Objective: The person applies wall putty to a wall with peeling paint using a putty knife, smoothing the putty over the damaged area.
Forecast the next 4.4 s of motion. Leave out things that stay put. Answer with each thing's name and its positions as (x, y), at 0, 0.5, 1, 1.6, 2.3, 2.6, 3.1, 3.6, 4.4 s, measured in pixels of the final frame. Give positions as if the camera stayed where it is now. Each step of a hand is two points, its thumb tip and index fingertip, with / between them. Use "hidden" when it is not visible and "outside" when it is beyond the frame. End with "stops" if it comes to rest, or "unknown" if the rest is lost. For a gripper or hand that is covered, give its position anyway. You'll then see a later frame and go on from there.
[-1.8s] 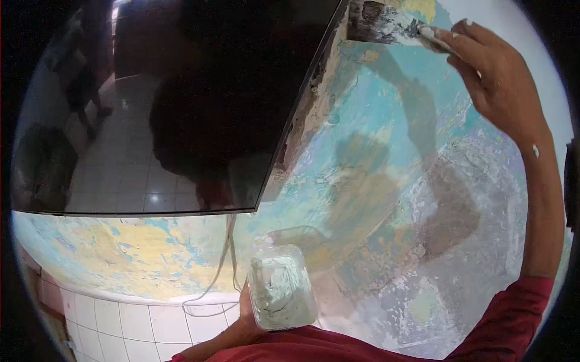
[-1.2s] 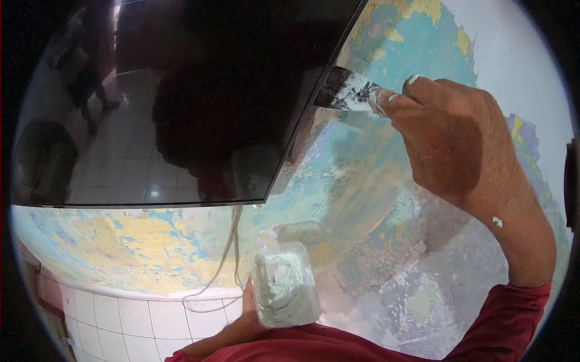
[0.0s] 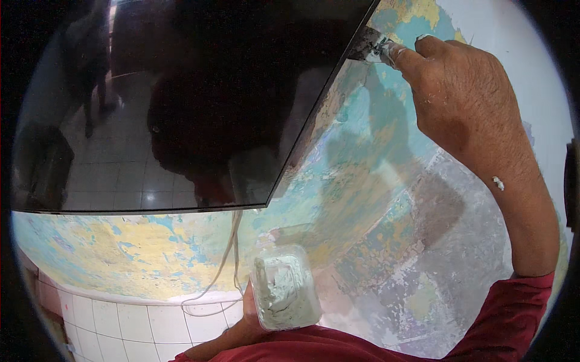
metal putty knife: (381, 49) (356, 103) (356, 104) (390, 43) (358, 127) (379, 90) (418, 65) (403, 88) (415, 141)
clear plastic tub of putty: (285, 288) (285, 289) (285, 288) (285, 289) (284, 290) (284, 289) (286, 285) (276, 280) (277, 273)
left hand: (249, 272)/(285, 266) (254, 273)/(287, 267) (256, 273)/(286, 267) (252, 273)/(285, 268) (254, 275)/(287, 267) (252, 273)/(286, 266) (259, 271)/(283, 265) (248, 267)/(280, 261) (249, 258)/(280, 255)
right hand: (433, 75)/(410, 55) (409, 127)/(390, 109) (407, 130)/(388, 113) (433, 64)/(412, 47) (401, 142)/(383, 129) (430, 101)/(407, 90) (453, 92)/(442, 74) (427, 118)/(423, 102) (433, 161)/(430, 152)

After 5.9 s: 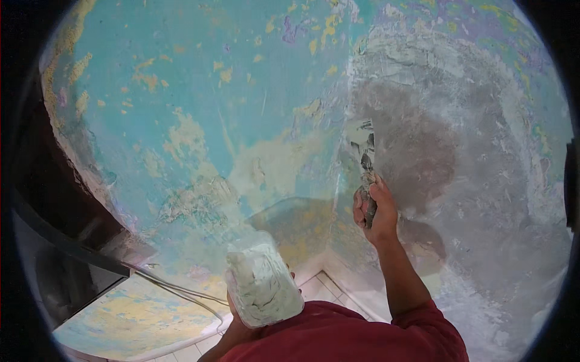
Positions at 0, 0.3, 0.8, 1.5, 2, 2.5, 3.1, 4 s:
metal putty knife: (366, 165) (369, 179) (346, 211) (325, 179) (338, 176) (328, 124) (356, 176) (337, 107)
clear plastic tub of putty: (262, 281) (257, 278) (259, 290) (257, 288) (270, 289) (264, 291) (261, 287) (250, 287)
left hand: (225, 272)/(268, 257) (222, 269)/(264, 257) (225, 274)/(263, 263) (223, 274)/(263, 264) (232, 272)/(276, 261) (225, 280)/(268, 266) (224, 274)/(272, 266) (214, 276)/(257, 268)
right hand: (373, 182)/(362, 169) (374, 194)/(359, 195) (350, 222)/(341, 228) (322, 195)/(329, 195) (342, 200)/(345, 204) (329, 154)/(333, 158) (353, 200)/(350, 199) (339, 142)/(346, 129)

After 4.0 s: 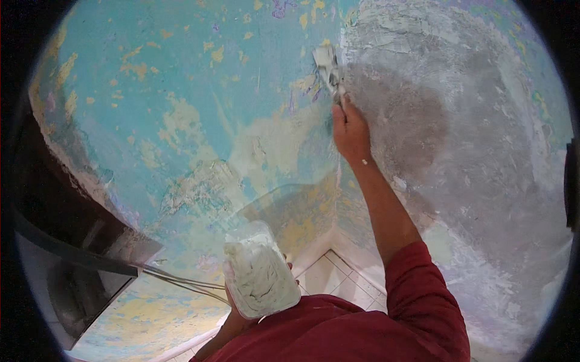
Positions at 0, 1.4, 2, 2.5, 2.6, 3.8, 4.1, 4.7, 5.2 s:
metal putty knife: (333, 80) (340, 156) (349, 141) (342, 137) (347, 136) (384, 103) (450, 56) (433, 23) (552, 218)
clear plastic tub of putty: (260, 271) (264, 256) (268, 255) (269, 258) (269, 258) (283, 251) (301, 249) (297, 251) (298, 244)
left hand: (223, 263)/(266, 249) (227, 245)/(271, 233) (232, 245)/(277, 233) (233, 248)/(280, 237) (235, 249)/(279, 238) (248, 241)/(293, 232) (270, 237)/(314, 230) (270, 236)/(310, 232) (269, 227)/(309, 224)
right hand: (338, 114)/(343, 101) (345, 182)/(352, 163) (355, 157)/(360, 141) (346, 158)/(352, 141) (356, 158)/(361, 140) (399, 144)/(398, 118) (467, 116)/(466, 80) (468, 66)/(465, 56) (545, 260)/(556, 237)

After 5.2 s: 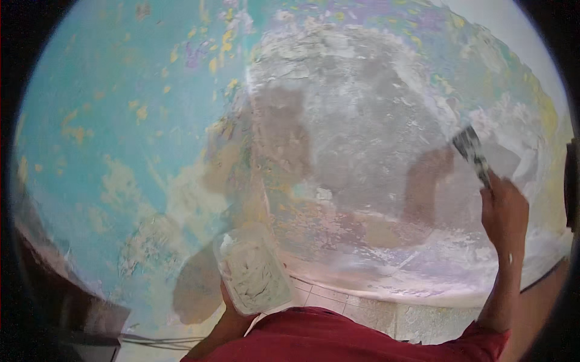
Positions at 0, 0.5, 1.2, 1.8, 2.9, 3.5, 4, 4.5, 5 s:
metal putty knife: (478, 160) (352, 206) (255, 188) (245, 235) (234, 226) (219, 225) (215, 227) (205, 224) (209, 212)
clear plastic tub of putty: (254, 270) (249, 278) (246, 298) (243, 299) (242, 302) (242, 296) stops
left hand: (222, 263)/(257, 249) (215, 276)/(247, 257) (218, 304)/(235, 284) (213, 309)/(229, 289) (212, 313)/(227, 292) (211, 306)/(229, 284) (209, 307)/(226, 286) (210, 307)/(225, 286) (209, 304)/(225, 282)
right hand: (486, 194)/(489, 172) (351, 227)/(346, 223) (243, 210)/(245, 213) (252, 242)/(255, 247) (244, 232)/(248, 230) (229, 237)/(232, 240) (226, 239)/(229, 242) (221, 239)/(228, 241) (223, 226)/(228, 233)

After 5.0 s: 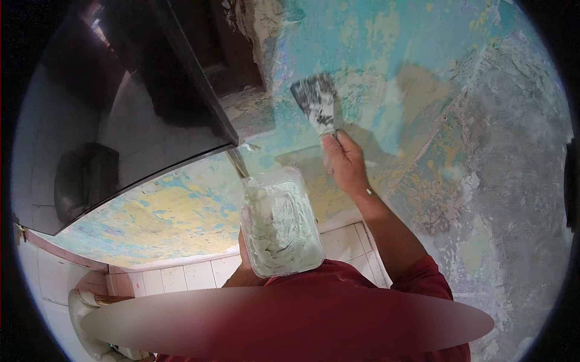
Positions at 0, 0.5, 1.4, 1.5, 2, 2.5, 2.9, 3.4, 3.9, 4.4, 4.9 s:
metal putty knife: (322, 116) (318, 130) (415, 53) (407, 69) (412, 69) (411, 13) (419, 13) (411, 93) (357, 188) (341, 217) (358, 237)
clear plastic tub of putty: (281, 223) (281, 221) (287, 224) (288, 224) (292, 220) (293, 221) (285, 219) (277, 221) (290, 200) (301, 203) (310, 206)
left hand: (241, 210)/(283, 199) (241, 208)/(287, 196) (252, 206)/(299, 197) (253, 205)/(300, 197) (255, 202)/(302, 193) (257, 206)/(298, 198) (251, 208)/(290, 199) (245, 213)/(279, 202) (240, 185)/(288, 173) (246, 187)/(300, 176) (258, 187)/(308, 177)
right hand: (327, 142)/(328, 154) (328, 157)/(332, 167) (417, 84)/(414, 96) (409, 95)/(407, 106) (411, 98)/(407, 107) (417, 45)/(412, 51) (425, 53)/(419, 57) (404, 126)/(401, 126) (398, 214)/(395, 183) (377, 240)/(378, 218) (389, 256)/(395, 244)

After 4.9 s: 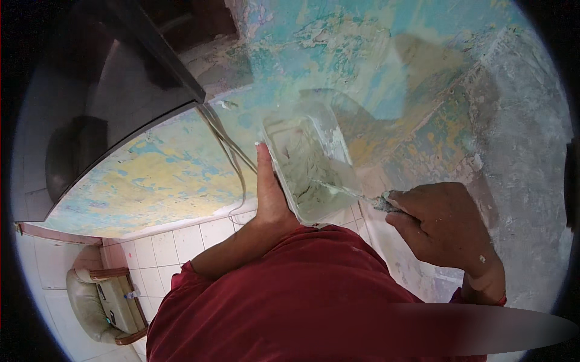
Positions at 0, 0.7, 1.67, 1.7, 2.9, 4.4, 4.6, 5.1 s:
metal putty knife: (364, 199) (342, 216) (358, 224) (358, 224) (410, 251) hidden hidden hidden
clear plastic tub of putty: (310, 165) (307, 186) (310, 190) (311, 190) (369, 208) (452, 289) (449, 300) (443, 313)
left hand: (255, 145)/(307, 134) (265, 168)/(312, 159) (273, 168)/(313, 168) (274, 168)/(313, 168) (357, 182)/(368, 201) (457, 269)/(463, 282) (458, 280)/(463, 290) (459, 291)/(461, 305)
right hand: (395, 220)/(400, 208) (374, 223)/(370, 235) (382, 252)/(365, 250) (383, 252)/(366, 250) (411, 285)/(395, 263) unknown

